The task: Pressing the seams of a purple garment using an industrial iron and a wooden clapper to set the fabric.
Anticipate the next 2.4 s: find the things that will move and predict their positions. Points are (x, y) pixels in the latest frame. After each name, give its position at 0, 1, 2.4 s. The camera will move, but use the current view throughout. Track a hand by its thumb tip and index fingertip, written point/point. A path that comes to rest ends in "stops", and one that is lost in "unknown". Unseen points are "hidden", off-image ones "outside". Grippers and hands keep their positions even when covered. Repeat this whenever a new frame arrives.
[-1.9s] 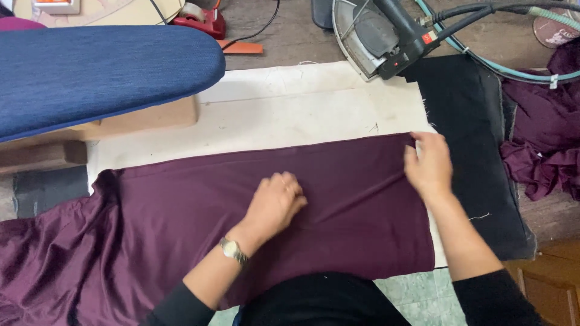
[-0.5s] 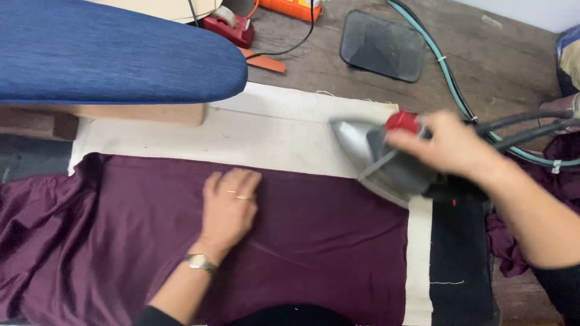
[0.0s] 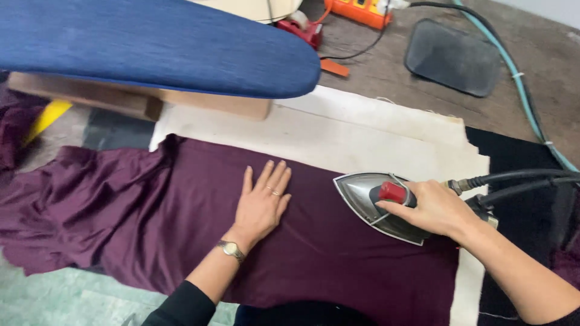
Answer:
industrial steam iron: (394, 206) (346, 194) (473, 117)
dark wooden clapper: (86, 96) (117, 99) (341, 128)
left hand: (289, 196)/(290, 170) (101, 113)/(107, 87) (336, 135)/(359, 119)
right hand: (382, 209)/(402, 209) (314, 195)/(350, 195) (456, 140)/(459, 137)

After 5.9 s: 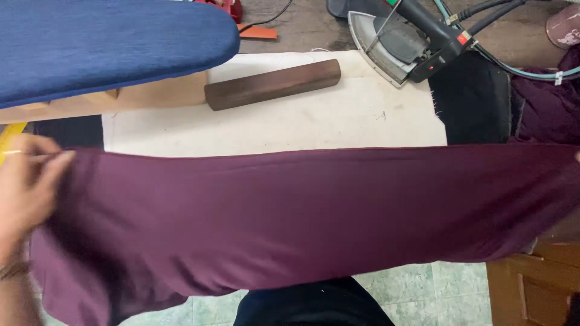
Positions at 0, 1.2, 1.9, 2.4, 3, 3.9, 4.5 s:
purple garment: (290, 217) (298, 215) (290, 211) (270, 213) (243, 229) (281, 219) (281, 219)
industrial steam iron: (403, 43) (400, 48) (419, 143) (357, 168) (239, 173) (212, 170) (403, 126)
left hand: (72, 154)/(57, 155) (282, 154)/(271, 149) (155, 171)/(128, 163) (139, 164)/(131, 164) (124, 162)/(118, 156) (136, 124)/(127, 119) (260, 111)/(255, 87)
right hand: (549, 160)/(558, 153) (407, 23)/(416, 24) (407, 128)/(421, 138) (342, 168)/(361, 167) (211, 175)/(241, 171) (179, 177)/(216, 163) (394, 121)/(420, 126)

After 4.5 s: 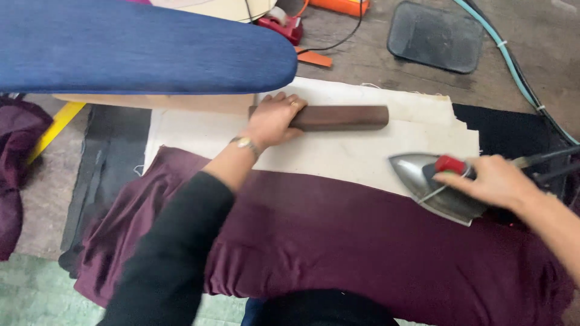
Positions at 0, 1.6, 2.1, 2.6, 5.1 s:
purple garment: (317, 240) (320, 230) (288, 238) (302, 183) (249, 211)
industrial steam iron: (444, 186) (474, 123) stops
left hand: (299, 134)/(300, 111) (165, 217)/(137, 183) (23, 266)/(38, 248) (86, 125)/(66, 103) (47, 151)/(59, 136)

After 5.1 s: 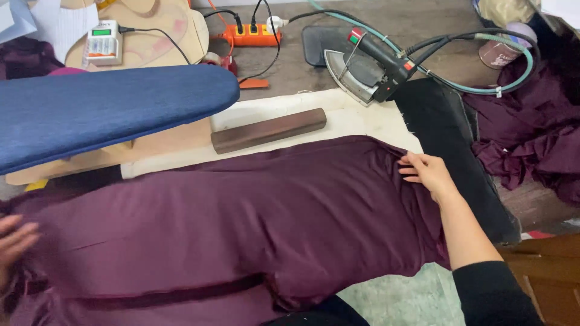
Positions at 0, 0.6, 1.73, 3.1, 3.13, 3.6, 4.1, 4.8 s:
purple garment: (236, 231) (253, 239) (246, 299) (226, 280) (226, 279) (251, 237) (260, 257) (258, 248)
left hand: (12, 237)/(21, 218) (188, 168)/(184, 163) (142, 255)/(141, 258) unknown
right hand: (409, 154)/(401, 159) (393, 151)/(390, 142) (381, 245)/(382, 229) (490, 219)/(485, 210) (505, 214)/(500, 205) (512, 139)/(515, 126) (449, 126)/(450, 123) (410, 135)/(409, 133)

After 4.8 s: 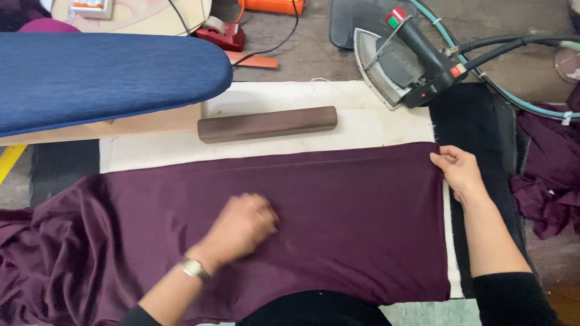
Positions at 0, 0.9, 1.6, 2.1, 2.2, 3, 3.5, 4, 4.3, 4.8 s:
industrial steam iron: (405, 66) (405, 66) (405, 66) (404, 69) (403, 67) (417, 163) (383, 166) (295, 175) (211, 181) (387, 168)
left hand: (276, 225)/(270, 225) (319, 264)/(313, 255) (363, 228)/(366, 192) (357, 232)/(361, 216) (361, 241)/(362, 232) (318, 152)/(321, 148) (310, 192)/(302, 162) (161, 201)/(144, 176) (125, 210)/(120, 179) (121, 207)/(120, 179)
right hand: (431, 156)/(431, 153) (354, 217)/(347, 196) (444, 110)/(456, 89) (389, 26)/(396, 44) (392, 25)/(403, 44) (415, 157)/(423, 156) (371, 162)/(390, 163) (262, 178)/(292, 175) (161, 188)/(198, 179) (371, 165)/(388, 164)

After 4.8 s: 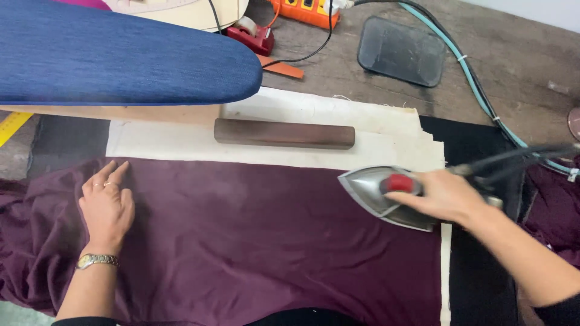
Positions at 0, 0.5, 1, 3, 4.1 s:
purple garment: (231, 240) (235, 242) (224, 247) (284, 265) (268, 246)
industrial steam iron: (399, 197) (425, 128) (421, 118) stops
left hand: (123, 194)/(127, 165) (223, 169)/(217, 160) (287, 211)/(284, 201) (42, 185)/(38, 201) (341, 272)/(331, 258)
right hand: (387, 195)/(402, 195) (421, 97)/(454, 119) (298, 212)/(286, 174) (554, 238)/(551, 235) (455, 203)/(458, 204)

